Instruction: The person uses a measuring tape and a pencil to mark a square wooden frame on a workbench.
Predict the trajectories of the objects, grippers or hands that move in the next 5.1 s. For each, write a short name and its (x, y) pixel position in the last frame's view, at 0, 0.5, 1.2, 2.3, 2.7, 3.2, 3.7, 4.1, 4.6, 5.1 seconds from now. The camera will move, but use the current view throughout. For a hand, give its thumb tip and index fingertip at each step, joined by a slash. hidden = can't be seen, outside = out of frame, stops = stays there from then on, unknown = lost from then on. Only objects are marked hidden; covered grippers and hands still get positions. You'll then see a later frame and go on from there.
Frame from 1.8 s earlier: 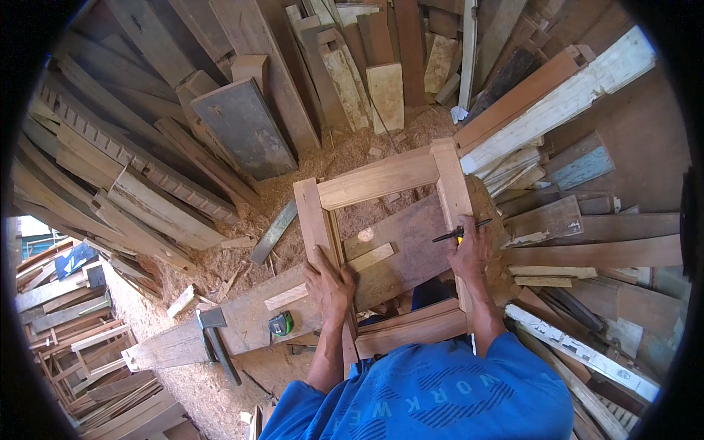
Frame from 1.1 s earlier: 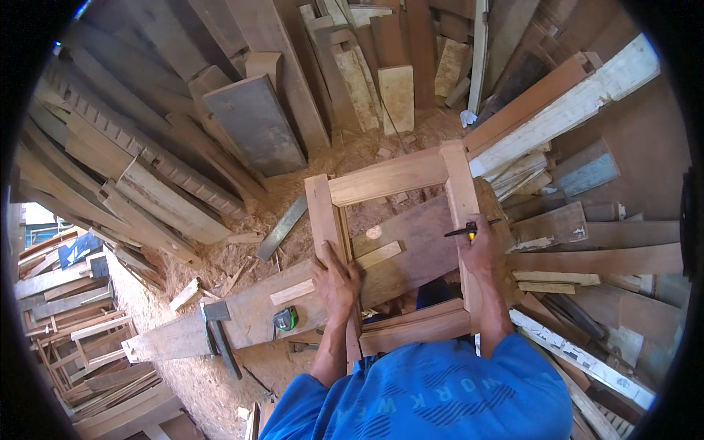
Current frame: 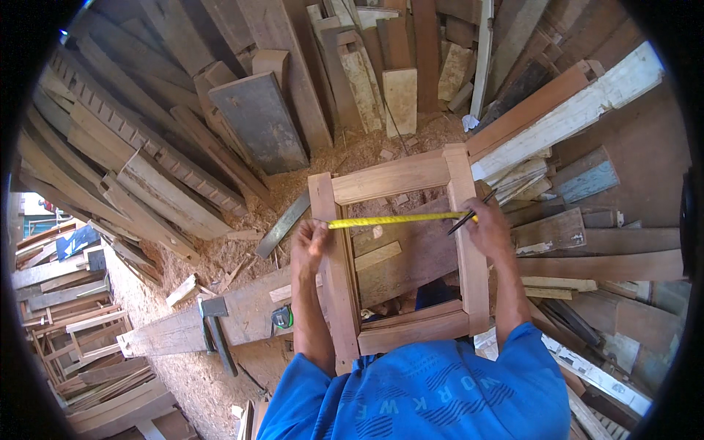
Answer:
small yellow and black tape measure: (473, 217) (484, 198) (483, 194) (480, 186) (479, 184) (478, 182) (471, 185) (468, 182) (463, 185) (459, 187)
black pencil: (471, 213) (485, 196) (483, 192) (481, 184) (479, 182) (479, 181) (476, 181) (469, 178) (465, 181) (462, 183)
left hand: (325, 223)/(323, 227) (337, 210)/(325, 204) (338, 212)/(323, 204) (338, 211)/(325, 203) (337, 211)/(328, 202) (336, 211)/(328, 201) (347, 209)/(335, 191) (342, 209)/(332, 188) (348, 205)/(340, 195) (346, 204)/(341, 193)
right hand: (467, 221)/(467, 208) (481, 202)/(483, 195) (481, 198)/(481, 191) (480, 191)/(479, 185) (479, 188)/(478, 182) (479, 187)/(478, 181) (476, 185)/(475, 179) (470, 181)/(470, 175) (466, 188)/(462, 178) (461, 189)/(460, 180)

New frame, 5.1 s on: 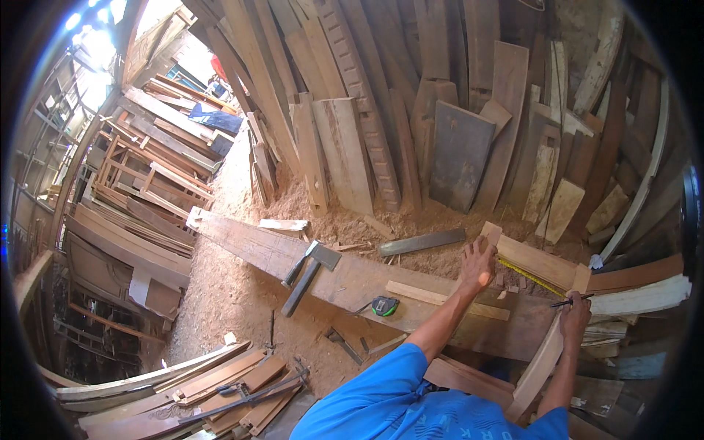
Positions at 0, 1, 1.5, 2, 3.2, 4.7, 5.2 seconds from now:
square wooden frame: (508, 327) (496, 324) (496, 325) (496, 323) (503, 313) (408, 335) hidden
small yellow and black tape measure: (570, 300) (573, 294) (574, 288) (575, 288) (578, 277) hidden hidden
black pencil: (572, 300) (575, 294) (577, 290) (578, 288) (578, 276) (286, 342) (266, 316)
left hand: (492, 260)/(494, 249) (471, 305)/(465, 279) (447, 350)/(434, 318) (436, 363)/(430, 325) (408, 361)/(390, 349) (285, 376)/(290, 379) (275, 359)/(280, 362)
right hand: (569, 304)/(572, 297) (571, 295)/(575, 291) (574, 294)/(580, 289) (576, 291)/(582, 284) (574, 281)/(579, 275) (284, 347)/(291, 346) (265, 318)/(271, 314)

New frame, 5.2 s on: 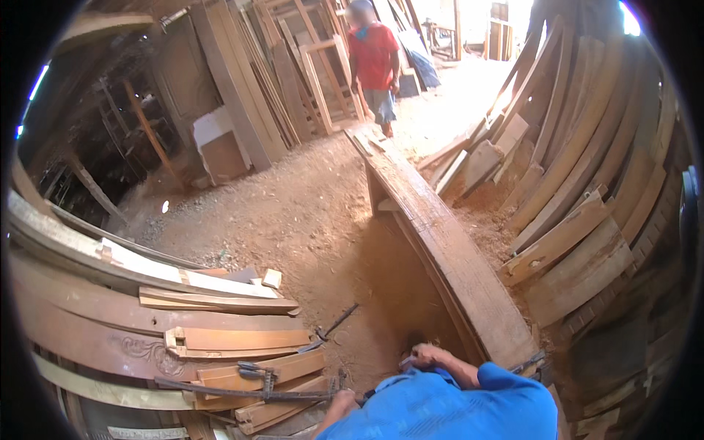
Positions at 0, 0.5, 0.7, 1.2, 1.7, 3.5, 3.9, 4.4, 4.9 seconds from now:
black pencil: (408, 359) (403, 302) (393, 300) (367, 243) hidden (399, 104) (407, 104) (434, 91) (456, 82)
left hand: (356, 390)/(356, 395) (349, 328)/(350, 336) (343, 309)/(344, 319) (294, 254)/(297, 260) (290, 248)/(292, 253) (350, 120)/(350, 122) (367, 106)/(364, 109) (400, 90)/(399, 94) (409, 88)/(407, 93)
right hand: (411, 364)/(412, 358) (406, 305)/(409, 306) (392, 300)/(395, 302) (367, 245)/(374, 247) (352, 207)/(357, 210) (396, 103)/(399, 107) (405, 103)/(407, 106) (419, 111)/(420, 114) (454, 81)/(455, 85)

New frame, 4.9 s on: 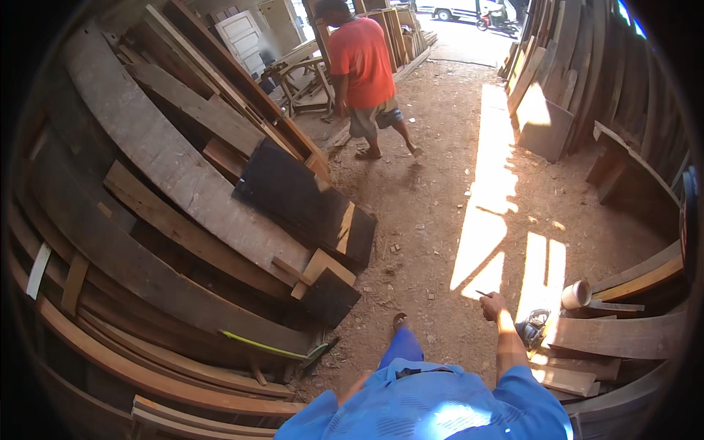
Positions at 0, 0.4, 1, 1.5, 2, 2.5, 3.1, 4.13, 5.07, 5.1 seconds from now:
black pencil: (484, 295) (487, 287) (507, 224) (494, 179) (464, 266) (476, 264) (491, 261) hidden (437, 106) (435, 107)
left hand: (378, 373)/(376, 375) (393, 284)/(390, 288) (417, 244)/(414, 250) (429, 197)/(425, 202) (476, 149)/(475, 157) (494, 41)/(507, 31) (476, 141)/(492, 159) (422, 141)/(417, 146) (381, 123)/(380, 129) (378, 121)/(378, 127)
right hand: (482, 301)/(483, 303) (484, 294)/(484, 297) (507, 228)/(508, 231) (495, 179)/(496, 183) (459, 262)/(456, 274) (421, 274)/(414, 281) (486, 263)/(485, 272) (480, 144)/(482, 146) (438, 108)/(441, 109) (437, 107)/(441, 109)

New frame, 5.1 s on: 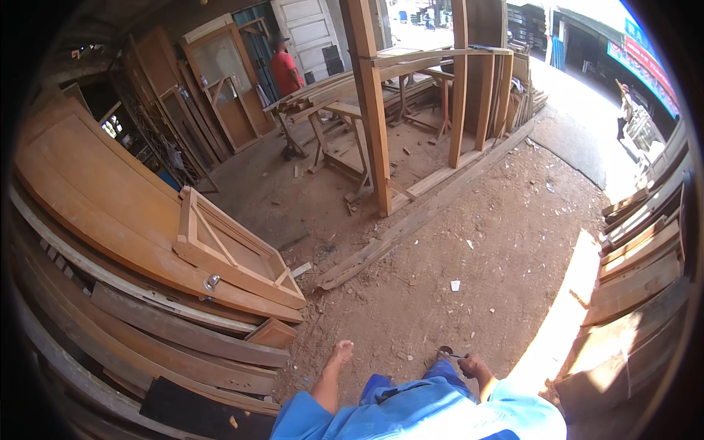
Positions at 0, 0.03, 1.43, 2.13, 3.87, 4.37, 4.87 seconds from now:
black pencil: (459, 356) (455, 355) (392, 333) (315, 413) hidden hidden hidden
left hand: (352, 346)/(350, 346) (351, 339)/(350, 340) (400, 435)/(397, 434) outside unknown
right hand: (456, 362)/(458, 367) (457, 360)/(459, 365) (396, 336)/(402, 334) (320, 414)/(319, 404) unknown

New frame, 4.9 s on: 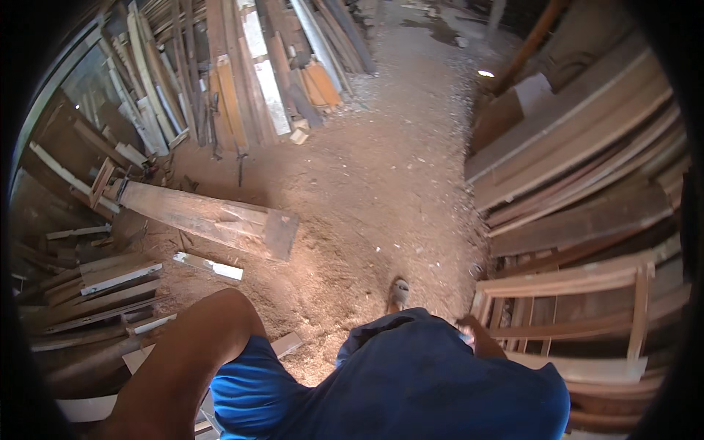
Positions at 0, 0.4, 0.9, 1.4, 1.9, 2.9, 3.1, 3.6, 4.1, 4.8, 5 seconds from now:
small yellow and black tape measure: hidden hidden hidden hidden hidden (148, 146) hidden hidden hidden (111, 150) (103, 164)
black pencil: hidden (398, 168) (347, 129) (312, 105) (242, 117) (147, 148) (153, 151) (146, 143) (140, 135) (111, 151) (103, 166)
right hand: (454, 319)/(463, 322) (396, 173)/(400, 175) (402, 193)/(410, 203) (308, 117)/(317, 117) (247, 133)/(249, 136) (148, 147)/(149, 147) (154, 149)/(156, 150) (175, 131)/(177, 131) (140, 136)/(142, 137) (111, 152)/(111, 153) (103, 164)/(103, 166)

